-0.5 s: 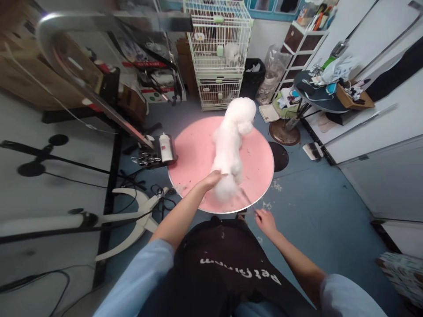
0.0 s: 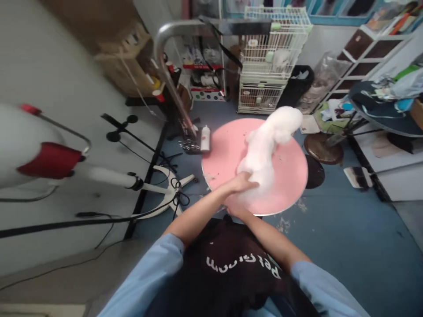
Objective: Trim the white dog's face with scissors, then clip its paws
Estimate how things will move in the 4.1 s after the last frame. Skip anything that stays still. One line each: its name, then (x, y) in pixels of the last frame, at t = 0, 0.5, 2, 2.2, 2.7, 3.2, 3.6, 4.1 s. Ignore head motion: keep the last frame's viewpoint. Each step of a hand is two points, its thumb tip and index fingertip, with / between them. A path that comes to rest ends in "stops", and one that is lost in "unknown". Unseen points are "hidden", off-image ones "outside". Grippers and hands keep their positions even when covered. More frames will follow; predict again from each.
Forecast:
fluffy white dog: (262, 150) (261, 155) hidden (260, 159) (259, 153) (259, 147) stops
metal grooming comb: (256, 211) (244, 221) (267, 191) (251, 223) (257, 219) (286, 156) (275, 166) (268, 204)
grooming scissors: hidden hidden (274, 208) (265, 245) (272, 233) (283, 195) (288, 176) (283, 209)
left hand: (257, 185)/(255, 184) (246, 199)/(251, 194) unknown

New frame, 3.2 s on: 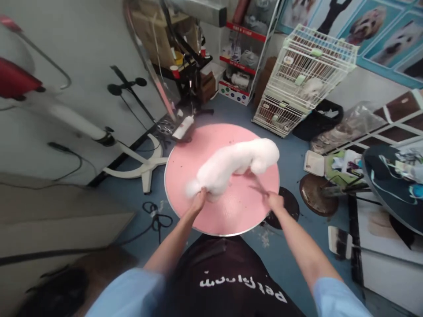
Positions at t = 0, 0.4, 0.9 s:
metal grooming comb: (259, 185) (244, 189) (211, 224)
grooming scissors: (230, 223) (250, 206) (221, 238)
left hand: (203, 182)/(210, 187) (194, 168)/(207, 169) (197, 166)/(202, 168)
right hand: (265, 196)/(264, 198) (260, 197)/(254, 191) (229, 229)/(228, 230)

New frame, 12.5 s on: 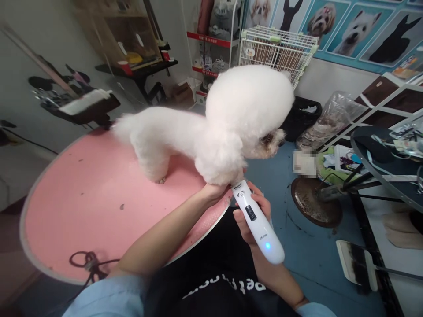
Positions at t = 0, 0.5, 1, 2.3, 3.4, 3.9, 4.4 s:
white electric clipper: (258, 222) (266, 214) (268, 204) (248, 197) (266, 194) (264, 192) (263, 191)
right hand: (239, 211)/(249, 196) (250, 209)/(257, 194) (257, 202)/(262, 190) (234, 207)/(231, 194) (266, 191)/(256, 184) unknown

